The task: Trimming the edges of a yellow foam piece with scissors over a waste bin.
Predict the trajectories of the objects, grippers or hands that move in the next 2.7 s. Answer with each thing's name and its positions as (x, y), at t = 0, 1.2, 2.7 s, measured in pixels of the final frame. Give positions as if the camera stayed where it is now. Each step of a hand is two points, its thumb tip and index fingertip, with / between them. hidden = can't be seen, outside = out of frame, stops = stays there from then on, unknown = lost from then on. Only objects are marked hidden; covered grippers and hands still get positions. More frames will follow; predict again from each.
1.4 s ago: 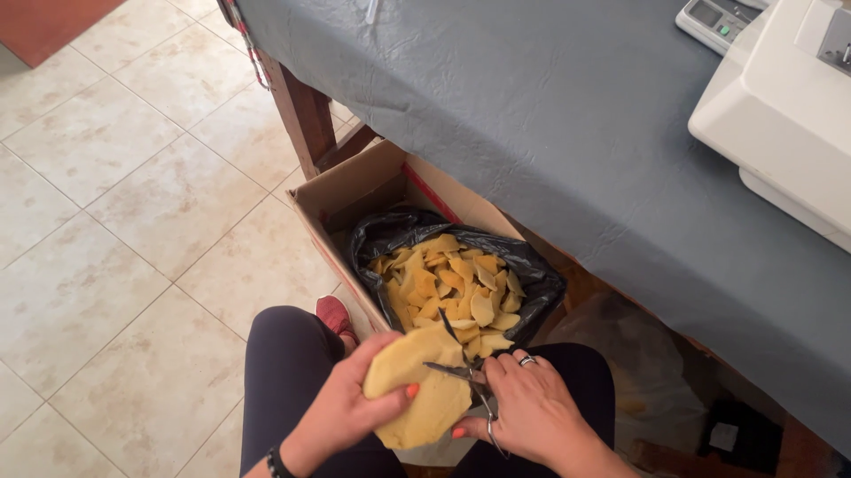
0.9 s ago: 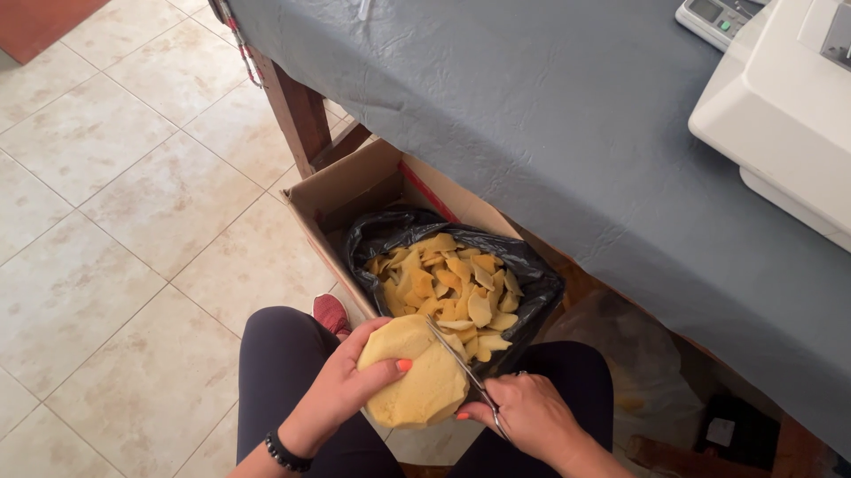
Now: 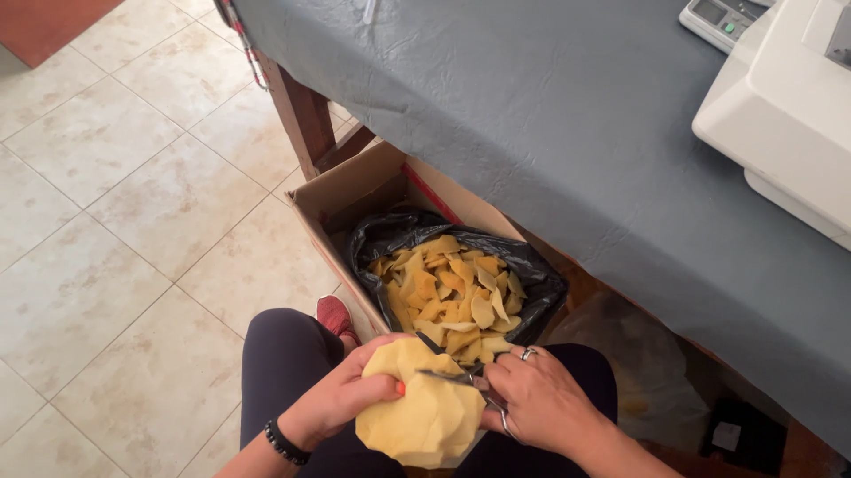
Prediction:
rounded yellow foam piece: (419, 404) (398, 385) (413, 382)
metal scissors: (475, 381) (472, 402) (477, 394)
left hand: (401, 388)/(422, 347) (380, 388)/(387, 341) (391, 372)/(409, 330)
right hand: (465, 419)/(501, 397) (449, 437)/(478, 423) (459, 431)/(494, 425)

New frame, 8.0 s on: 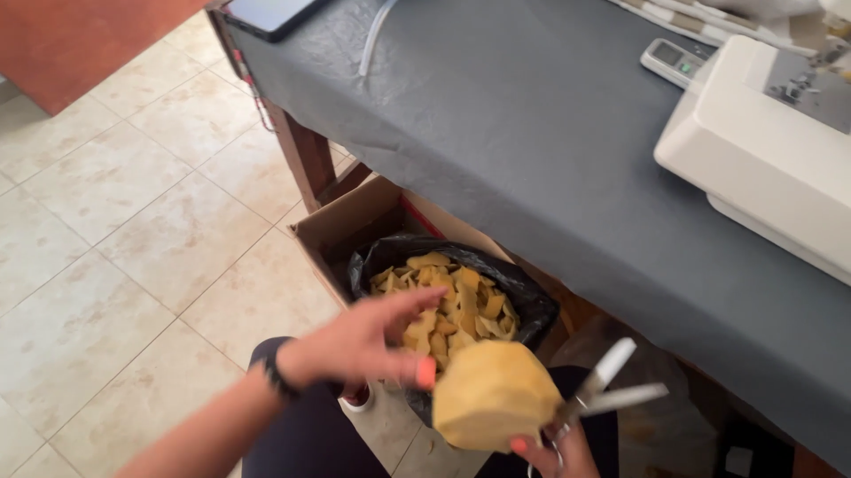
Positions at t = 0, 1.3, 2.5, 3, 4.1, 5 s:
rounded yellow foam piece: (495, 396) (397, 391) (400, 406) (399, 392) (396, 387) (391, 388)
metal scissors: (574, 406) (460, 412) (465, 417) (466, 416) (460, 415) (455, 419)
left hand: (430, 370)/(444, 293) (392, 392)/(380, 354) (391, 403)/(393, 362) (384, 385)/(387, 350) (390, 382)/(386, 350) (386, 398)/(381, 348)
right hand: (513, 436)/(539, 381) (434, 457)/(475, 440) (437, 475)/(483, 441) (443, 449)/(480, 447) (438, 452)/(482, 449) (429, 460)/(462, 453)

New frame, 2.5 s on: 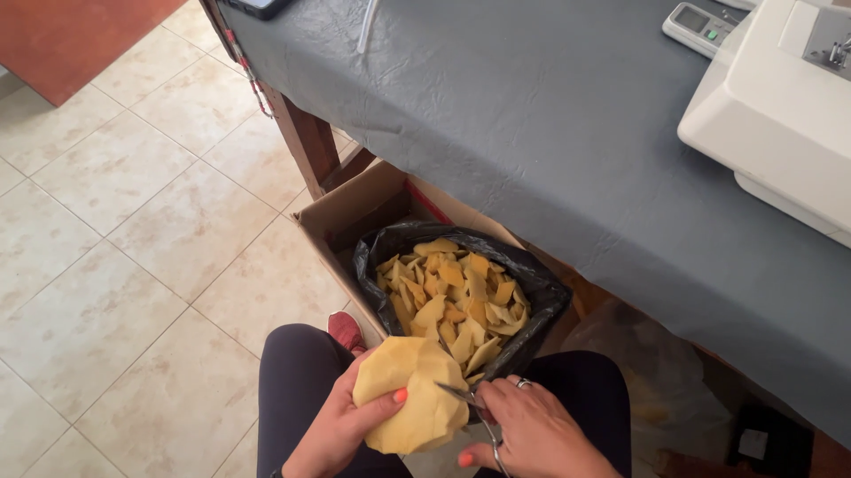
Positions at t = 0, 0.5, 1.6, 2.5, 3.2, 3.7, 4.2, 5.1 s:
rounded yellow foam piece: (411, 394) (410, 381) (406, 375) (401, 377) (380, 367) (411, 381) (407, 381) (384, 389)
metal scissors: (477, 402) (479, 400) (472, 399) (467, 405) (478, 398) (471, 418) (474, 416) (502, 385)
left hand: (402, 393)/(403, 350) (394, 375)/(396, 338) (400, 371)/(395, 338) (396, 387)/(389, 337) (361, 368)/(356, 315) (400, 386)/(406, 347) (392, 374)/(410, 350) (373, 411)/(366, 346)
right hand: (451, 461)/(496, 425) (456, 434)/(493, 430) (451, 436)/(495, 433) (443, 446)/(476, 437) (462, 440)/(485, 443) (445, 449)/(476, 449) (448, 449)/(483, 453) (489, 442)/(499, 434)

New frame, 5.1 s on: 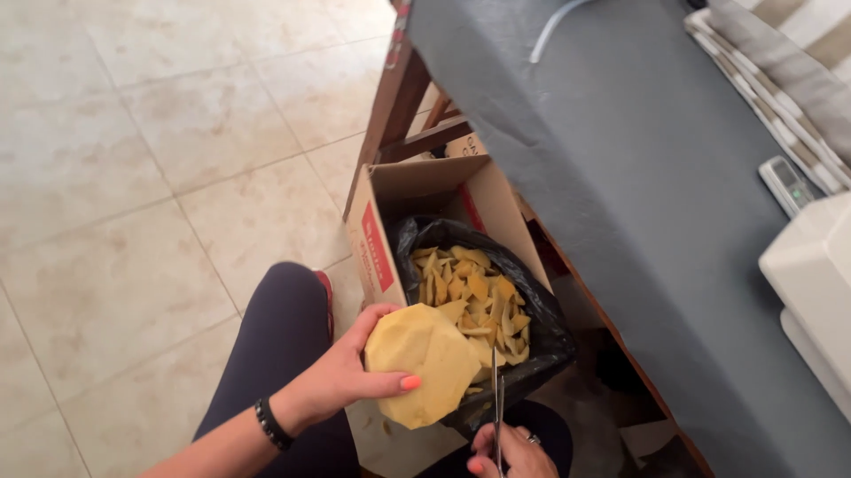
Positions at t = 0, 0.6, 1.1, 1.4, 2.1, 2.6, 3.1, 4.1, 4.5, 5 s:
rounded yellow foam piece: (420, 365) (419, 379) (429, 384) (430, 375) (436, 374) (437, 365) (446, 386) (444, 369) (445, 364) (436, 366)
metal scissors: (497, 405) (502, 402) (488, 400) (499, 399) (492, 399) (491, 402) (489, 397) (490, 389) (492, 394) (493, 405)
left hand: (413, 381)/(408, 318) (413, 392)/(417, 320) (429, 387)/(428, 337) (426, 377)/(423, 326) (431, 374)/(437, 330) (432, 358)/(438, 325) (439, 381)/(452, 347) (450, 371)/(442, 323) (448, 360)/(440, 320) (431, 365)/(435, 318)
right hand: (469, 452)/(477, 448) (474, 466)/(493, 443) (464, 437)/(492, 444) (480, 431)/(497, 441) (465, 436)/(491, 444) (471, 442)/(483, 456) (468, 435)/(496, 437) (467, 415)/(500, 425) (473, 427)/(491, 443) (469, 423)/(494, 428)

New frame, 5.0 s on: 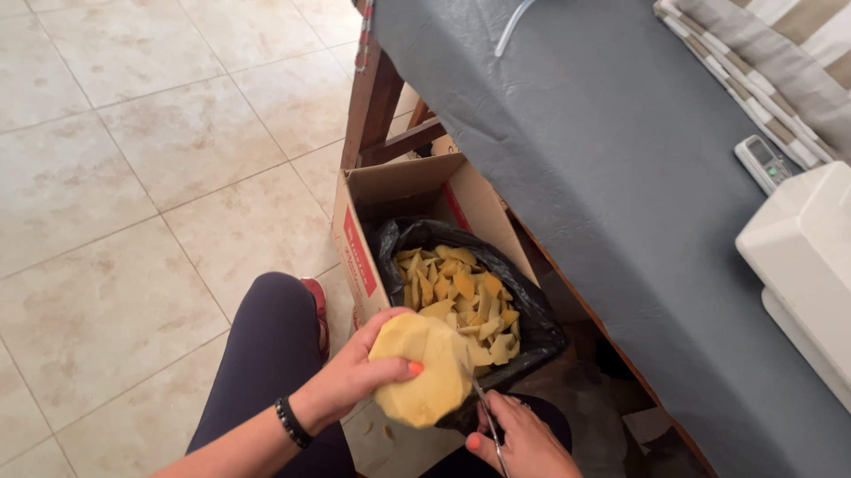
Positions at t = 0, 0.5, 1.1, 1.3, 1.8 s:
metal scissors: (484, 405) (483, 400) (500, 386) (479, 406) (475, 395)
left hand: (415, 368)/(419, 321) (429, 363)/(436, 323) (416, 366)/(416, 309) (416, 375)/(415, 316) (427, 369)/(427, 315)
right hand: (460, 425)/(487, 427) (460, 422)/(486, 431) (487, 418)/(489, 431) (473, 421)/(472, 440) (452, 422)/(474, 446)

